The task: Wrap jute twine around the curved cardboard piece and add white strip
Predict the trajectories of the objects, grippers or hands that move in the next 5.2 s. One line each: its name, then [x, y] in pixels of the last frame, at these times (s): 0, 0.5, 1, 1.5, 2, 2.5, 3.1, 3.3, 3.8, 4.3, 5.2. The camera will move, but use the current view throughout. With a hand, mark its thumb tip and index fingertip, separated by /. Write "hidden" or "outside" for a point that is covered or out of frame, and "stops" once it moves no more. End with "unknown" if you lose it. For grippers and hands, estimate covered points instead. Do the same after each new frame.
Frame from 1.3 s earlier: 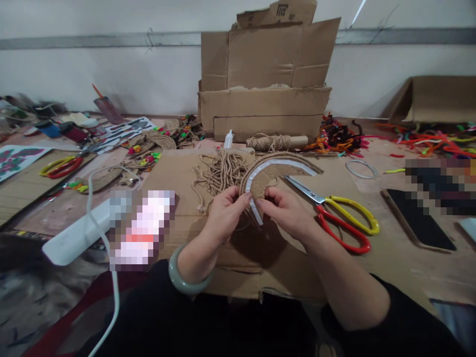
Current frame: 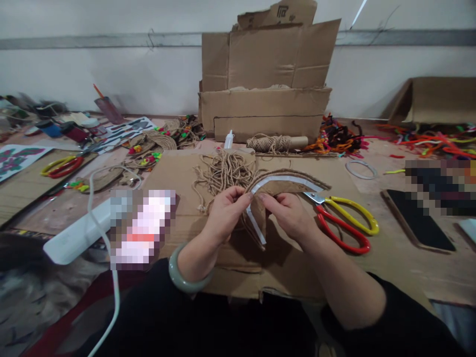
curved cardboard piece with jute twine and white strip: [272, 186] [273, 191] [272, 192] [270, 199] [270, 201] [270, 201] [270, 199] [272, 198] [273, 201] [273, 196] [269, 195]
right hand: [257, 196]/[266, 212] [257, 197]/[253, 206] [258, 194]/[251, 203] [258, 199]/[250, 200] [257, 201]/[249, 206] unknown

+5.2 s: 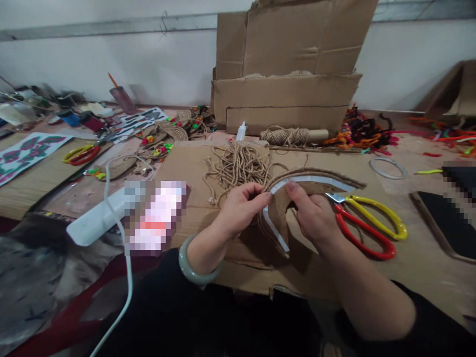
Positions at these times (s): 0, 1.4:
curved cardboard piece with jute twine and white strip: [286, 190] [301, 182]
right hand: [283, 183]/[279, 200] [276, 190]/[284, 209]

